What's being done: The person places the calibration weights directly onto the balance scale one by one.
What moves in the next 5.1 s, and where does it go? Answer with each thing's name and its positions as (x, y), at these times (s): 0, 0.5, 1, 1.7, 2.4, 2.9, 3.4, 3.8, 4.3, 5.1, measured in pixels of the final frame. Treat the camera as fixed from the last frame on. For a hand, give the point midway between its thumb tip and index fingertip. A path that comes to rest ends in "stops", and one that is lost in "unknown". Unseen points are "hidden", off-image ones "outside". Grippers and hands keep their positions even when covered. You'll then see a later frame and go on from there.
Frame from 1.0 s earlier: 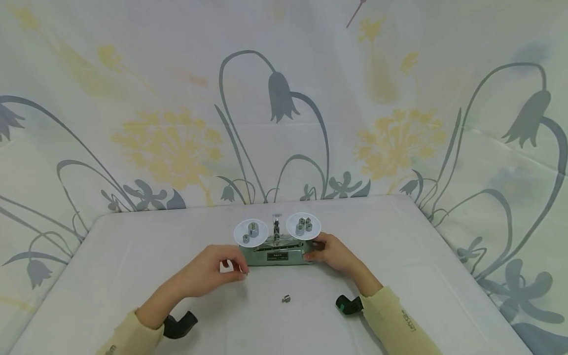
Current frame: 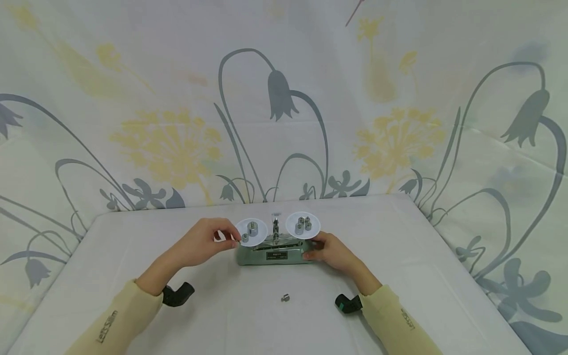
tiny silver calibration weight: (238, 244) (240, 233) (244, 230) (244, 232) hidden hidden (244, 233) stops
left hand: (242, 243) (243, 232) (245, 228) (244, 229) (245, 237) (255, 251) (266, 265) (274, 276) (281, 285) (288, 293)

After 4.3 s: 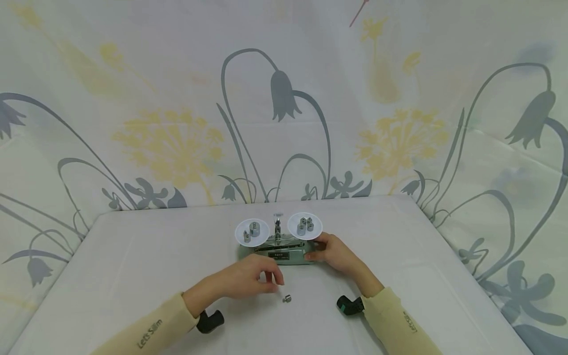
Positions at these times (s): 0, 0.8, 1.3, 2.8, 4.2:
small silver calibration weight: (287, 299) (287, 299) (287, 298) (286, 286) (259, 242)
left hand: (282, 285) (290, 294) (291, 299) (288, 287) (264, 244)

